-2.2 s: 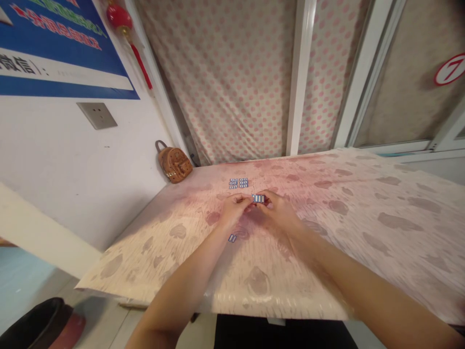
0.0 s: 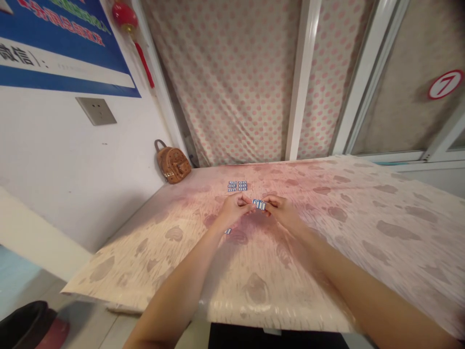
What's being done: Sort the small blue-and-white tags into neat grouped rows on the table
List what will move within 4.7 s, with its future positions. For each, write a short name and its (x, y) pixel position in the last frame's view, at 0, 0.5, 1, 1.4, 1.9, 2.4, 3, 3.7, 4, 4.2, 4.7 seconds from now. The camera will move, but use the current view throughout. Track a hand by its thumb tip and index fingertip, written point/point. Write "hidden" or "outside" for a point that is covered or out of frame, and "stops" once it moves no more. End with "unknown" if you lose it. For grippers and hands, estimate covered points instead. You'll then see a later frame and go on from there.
left hand: (259, 206)/(250, 205) (258, 207)/(254, 205) (257, 205)/(252, 207) (261, 205)/(255, 208) (260, 205)/(255, 207) (223, 230)/(219, 227) (255, 199)/(247, 199) (259, 202)/(253, 204) (257, 203)/(252, 204) (257, 203)/(253, 204) (260, 203)/(260, 200)
right hand: (262, 204)/(262, 208) (260, 205)/(261, 210) (261, 197)/(261, 206) (264, 196)/(263, 205) (259, 203)/(264, 207) (262, 201)/(267, 205) (262, 200)/(265, 203) (260, 201)/(263, 204) (261, 198)/(263, 205) stops

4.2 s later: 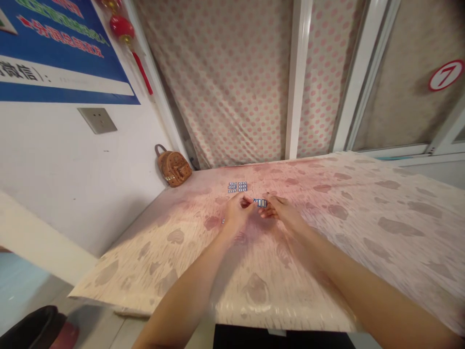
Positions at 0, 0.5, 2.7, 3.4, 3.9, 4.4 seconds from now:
small stack of blue-and-white tags: (260, 203) (261, 203) (231, 195) stops
left hand: (256, 203)/(252, 204) (259, 203)/(259, 200) (257, 218)/(259, 218) (256, 216)/(259, 216) (227, 202)/(229, 201) unknown
right hand: (264, 194)/(263, 203) (263, 197)/(262, 202) (264, 206)/(264, 212) (264, 209)/(264, 216) stops

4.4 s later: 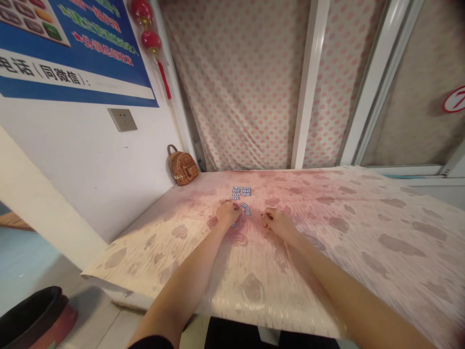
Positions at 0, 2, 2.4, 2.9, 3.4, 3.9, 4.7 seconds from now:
small stack of blue-and-white tags: (246, 208) (266, 205) (264, 206) (258, 214) (259, 215) (259, 215) (259, 207)
right hand: (264, 216)/(265, 223) (268, 208)/(268, 209) (266, 210)/(267, 211) (258, 215)/(260, 218) (262, 213)/(264, 217) (269, 214)/(270, 217) (268, 206)/(270, 210)

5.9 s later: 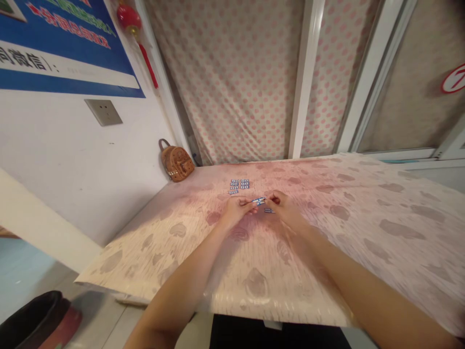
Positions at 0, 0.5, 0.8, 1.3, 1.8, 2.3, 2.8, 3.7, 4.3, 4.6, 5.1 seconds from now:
left hand: (260, 203)/(257, 206) (259, 202)/(257, 205) (258, 201)/(255, 204) (250, 200)/(250, 201) (251, 200)/(250, 203) (254, 201)/(253, 202) (259, 202)/(257, 202) stops
right hand: (266, 200)/(268, 203) (263, 201)/(266, 205) (263, 201)/(265, 205) (274, 212)/(273, 210) (275, 206)/(272, 208) (266, 204)/(269, 211) (265, 203)/(271, 210) (265, 203)/(265, 198) (264, 203)/(263, 199) (266, 193)/(264, 201) (265, 197)/(264, 203)

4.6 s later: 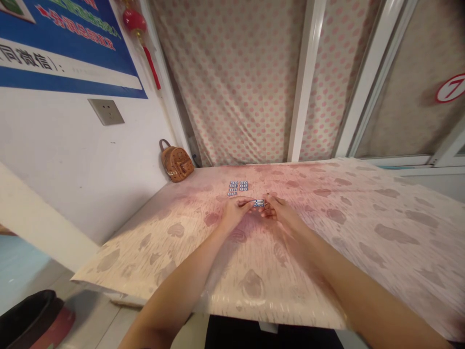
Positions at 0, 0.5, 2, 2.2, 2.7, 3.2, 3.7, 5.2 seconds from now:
small stack of blue-and-white tags: (259, 204) (260, 205) (258, 202) (258, 203) (258, 202) (258, 203) (257, 203) (242, 196)
left hand: (256, 202)/(256, 201) (258, 203)/(258, 202) (254, 201)/(252, 205) (255, 202)/(253, 204) (255, 201)/(254, 204) (252, 202)/(254, 205) (253, 202)/(253, 205) (224, 181)/(224, 179)

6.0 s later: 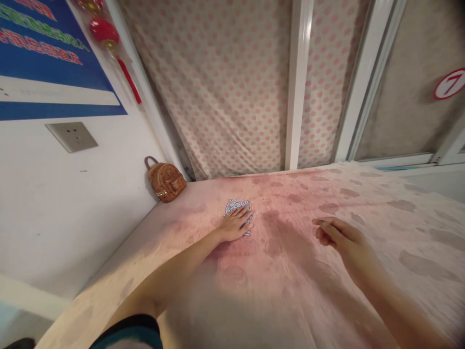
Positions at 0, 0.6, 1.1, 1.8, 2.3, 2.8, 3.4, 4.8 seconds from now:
large batch of blue-and-white tags: (238, 209) (245, 232) (242, 251) (246, 256) (250, 249) (247, 252) stops
left hand: (252, 224)/(255, 212) (248, 275)/(248, 247) (242, 209)/(238, 201) (271, 236)/(276, 224) (249, 216)/(249, 206) (239, 212)/(243, 206) (235, 204)/(235, 201) (242, 206)/(233, 202)
right hand: (319, 221)/(314, 225) (307, 234)/(305, 240) (312, 226)/(310, 229) (307, 229)/(304, 232) (303, 236)/(300, 240) (302, 239)/(302, 248) stops

